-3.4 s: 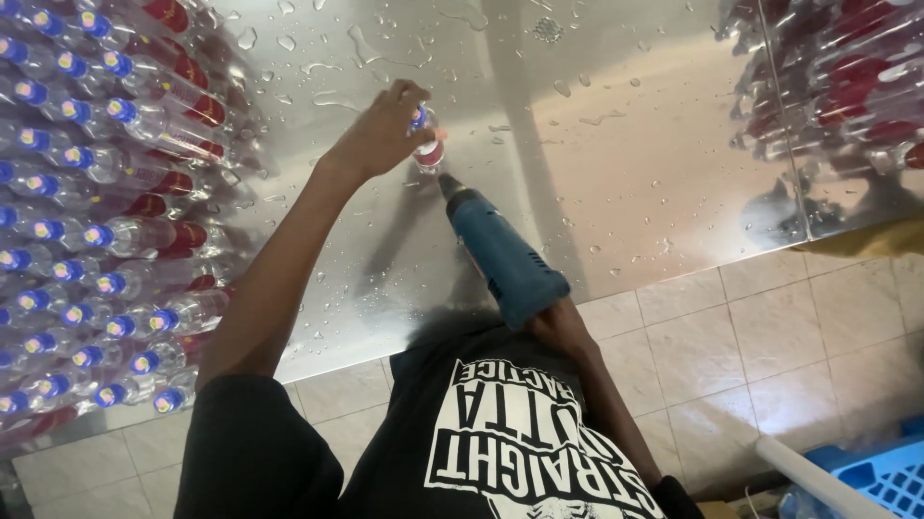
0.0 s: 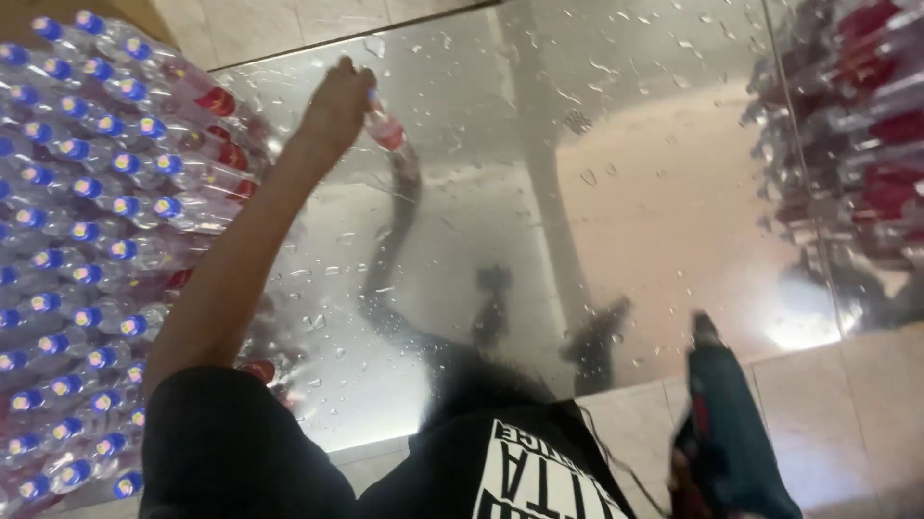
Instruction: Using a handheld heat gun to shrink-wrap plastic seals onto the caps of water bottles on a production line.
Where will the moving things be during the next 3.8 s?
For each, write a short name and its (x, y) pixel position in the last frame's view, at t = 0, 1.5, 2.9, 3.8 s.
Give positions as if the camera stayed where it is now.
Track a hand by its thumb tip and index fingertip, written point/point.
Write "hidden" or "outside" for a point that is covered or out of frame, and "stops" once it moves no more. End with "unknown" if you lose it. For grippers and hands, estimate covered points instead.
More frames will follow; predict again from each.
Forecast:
water bottle with blue cap and red label: (383, 124) (484, 228) stops
left hand: (354, 104)/(364, 93) (494, 199)/(479, 191) (480, 197)/(482, 194) (480, 202)/(478, 191)

